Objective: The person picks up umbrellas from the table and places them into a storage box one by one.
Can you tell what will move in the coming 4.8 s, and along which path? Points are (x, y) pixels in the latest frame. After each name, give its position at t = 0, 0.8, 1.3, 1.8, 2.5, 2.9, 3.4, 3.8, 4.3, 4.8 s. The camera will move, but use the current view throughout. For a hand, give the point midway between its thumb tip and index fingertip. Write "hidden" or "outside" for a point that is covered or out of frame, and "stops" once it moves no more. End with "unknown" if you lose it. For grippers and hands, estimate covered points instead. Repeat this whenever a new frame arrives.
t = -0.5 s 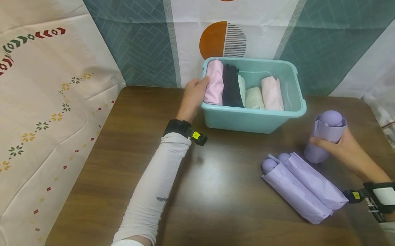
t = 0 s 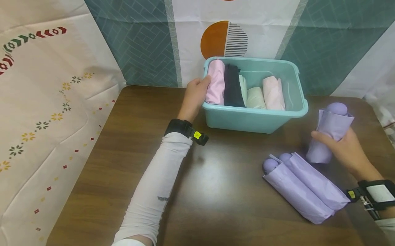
folded lavender umbrella: (329, 133) (334, 101) (321, 82) (299, 78) (269, 83) (262, 85) (251, 92) stops
right hand: (319, 130) (324, 99) (307, 78) (284, 73) (260, 76) (254, 84) (249, 93) (251, 89) (268, 84) (293, 86)

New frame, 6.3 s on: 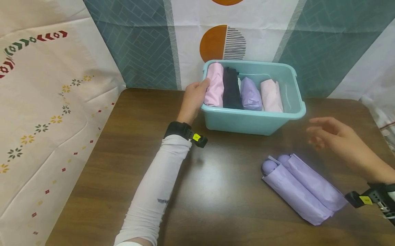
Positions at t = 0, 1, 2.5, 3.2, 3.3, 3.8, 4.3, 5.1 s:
folded lavender umbrella: (314, 182) (314, 182) (314, 177) (314, 166) (313, 167) (309, 160) (309, 160) (313, 161)
right hand: (311, 127) (302, 157) (302, 158) (310, 149) (309, 149) (305, 149) (301, 153) (304, 152)

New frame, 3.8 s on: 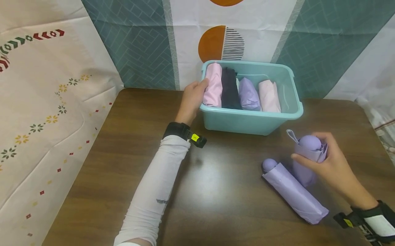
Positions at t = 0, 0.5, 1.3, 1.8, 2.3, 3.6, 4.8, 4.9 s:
folded lavender umbrella: (307, 159) (306, 160) (310, 160) (317, 154) (321, 146) (297, 88) (283, 83) (283, 85)
right hand: (302, 148) (299, 152) (302, 152) (308, 146) (312, 133) (284, 77) (270, 75) (268, 77)

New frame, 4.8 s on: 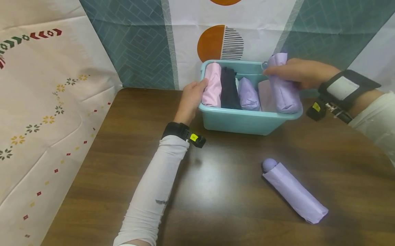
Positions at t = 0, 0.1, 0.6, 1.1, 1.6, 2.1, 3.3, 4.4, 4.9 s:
folded lavender umbrella: (283, 83) (282, 85) (277, 89) (267, 93) stops
right hand: (269, 75) (268, 77) (263, 84) (255, 89) (256, 93) (257, 93) (269, 76) (309, 106) (312, 138)

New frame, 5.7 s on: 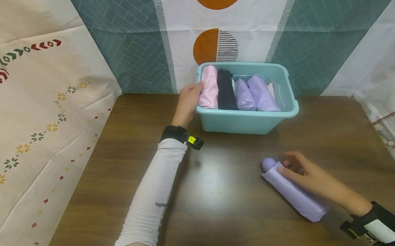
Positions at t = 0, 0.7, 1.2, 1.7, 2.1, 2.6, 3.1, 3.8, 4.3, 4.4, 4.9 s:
folded lavender umbrella: (294, 190) (292, 190) (292, 189) (296, 185) (293, 178) (287, 168) (288, 166) (302, 144) (307, 112) (309, 104) (307, 79)
right hand: (281, 163) (271, 169) (276, 174) (278, 167) (278, 160) (278, 159) (281, 158) (293, 133) (299, 99) (301, 91) (300, 65)

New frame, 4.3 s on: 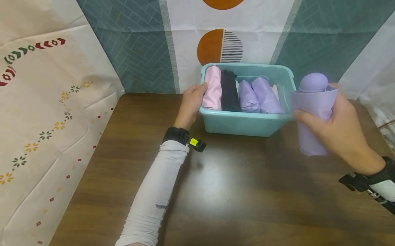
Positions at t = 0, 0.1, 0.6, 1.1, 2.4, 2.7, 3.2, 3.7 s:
folded lavender umbrella: (314, 115) (315, 107) (313, 82) (295, 78) (286, 85) (286, 88) (283, 91) hidden
right hand: (305, 101) (307, 94) (306, 67) (298, 61) (284, 69) (285, 73) (287, 76) unknown

